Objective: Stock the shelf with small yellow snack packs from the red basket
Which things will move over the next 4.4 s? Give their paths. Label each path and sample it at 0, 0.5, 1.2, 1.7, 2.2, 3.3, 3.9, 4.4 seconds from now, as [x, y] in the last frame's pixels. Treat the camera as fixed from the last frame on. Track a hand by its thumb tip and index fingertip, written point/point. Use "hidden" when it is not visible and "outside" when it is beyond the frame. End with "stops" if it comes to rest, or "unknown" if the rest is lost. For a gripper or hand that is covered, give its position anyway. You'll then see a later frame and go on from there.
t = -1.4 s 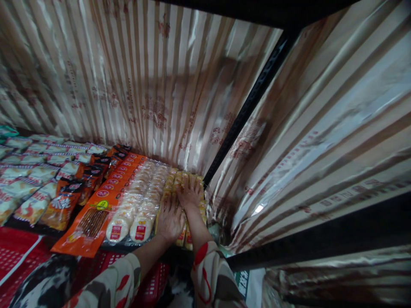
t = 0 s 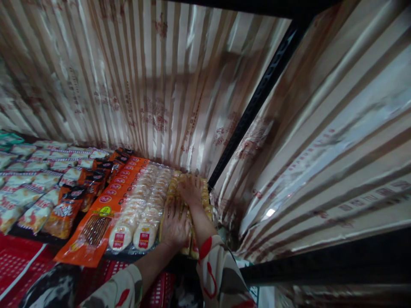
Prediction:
left hand: [189, 220]/[187, 207] [189, 219]/[187, 207] [188, 219]/[188, 206] [189, 220]/[187, 208] [187, 224]/[185, 205] [172, 224]/[171, 208] [133, 223]/[131, 207] [134, 224]/[133, 208]
right hand: [180, 184]/[187, 176] [174, 184]/[180, 176] [173, 184]/[178, 176] [174, 189]/[179, 180] [181, 198]/[183, 192] [179, 203]/[180, 198] [142, 205]/[145, 196] [143, 206]/[146, 197]

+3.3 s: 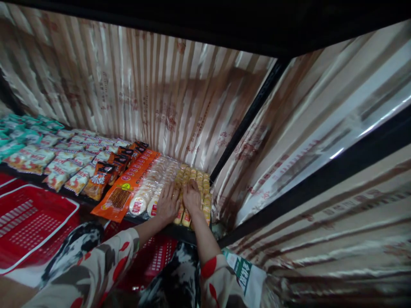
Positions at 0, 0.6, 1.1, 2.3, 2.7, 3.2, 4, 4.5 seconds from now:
left hand: [179, 200]/[179, 189] [149, 196]/[148, 185] stops
right hand: [186, 185]/[186, 183] [156, 184]/[158, 179] [157, 185]/[159, 180] [152, 175]/[156, 169] [152, 171]/[157, 165] [154, 169]/[158, 164] [157, 166]/[162, 162] [159, 167]/[162, 163]

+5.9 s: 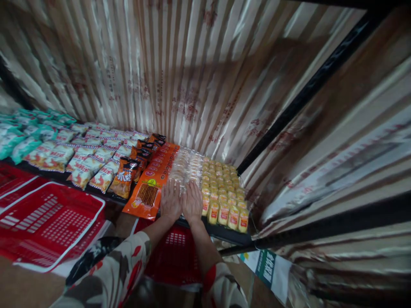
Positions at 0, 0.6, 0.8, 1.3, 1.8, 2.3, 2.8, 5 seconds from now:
orange and black snack bag: [123, 179] [123, 179] [123, 179] [125, 172] [125, 172] [121, 171] [113, 175] [109, 173]
left hand: [180, 195]/[178, 183] [182, 192]/[179, 181] [179, 191]/[175, 178] [119, 183]/[119, 171] [116, 183]/[120, 172] [102, 187]/[109, 176] [94, 200]/[107, 187] [7, 240]/[9, 244]
right hand: [185, 192]/[187, 183] [185, 190]/[187, 181] [181, 188]/[185, 177] [124, 178]/[133, 169] [124, 179]/[132, 168] [111, 184]/[120, 173] [101, 203]/[110, 185] unknown

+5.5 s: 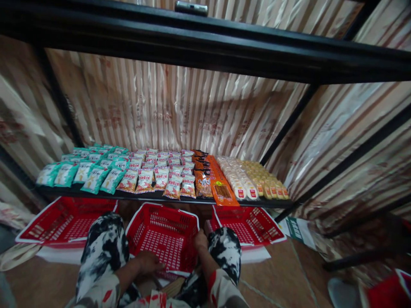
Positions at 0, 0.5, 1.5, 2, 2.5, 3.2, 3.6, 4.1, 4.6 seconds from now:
red plastic basket with white rim: [162, 239] [166, 232] [169, 232] stops
white snack bag with striped edges: [188, 187] [188, 187] [187, 182] [187, 179] [187, 178] stops
white snack bag with striped edges: [173, 187] [173, 187] [176, 184] stops
left hand: [164, 265]/[158, 269] [168, 238]/[170, 243] [175, 189]/[170, 181] [176, 189]/[171, 180] [175, 186]/[168, 177] [176, 184]/[170, 175] [176, 186]/[171, 176] [177, 189]/[172, 180] [177, 190]/[172, 180]
right hand: [199, 230]/[195, 229] [196, 204]/[196, 196] [191, 186]/[194, 179] [184, 185]/[194, 177] [186, 184]/[193, 175] [186, 182]/[193, 174] [186, 184]/[193, 176] [189, 189]/[191, 178] [192, 189]/[192, 180]

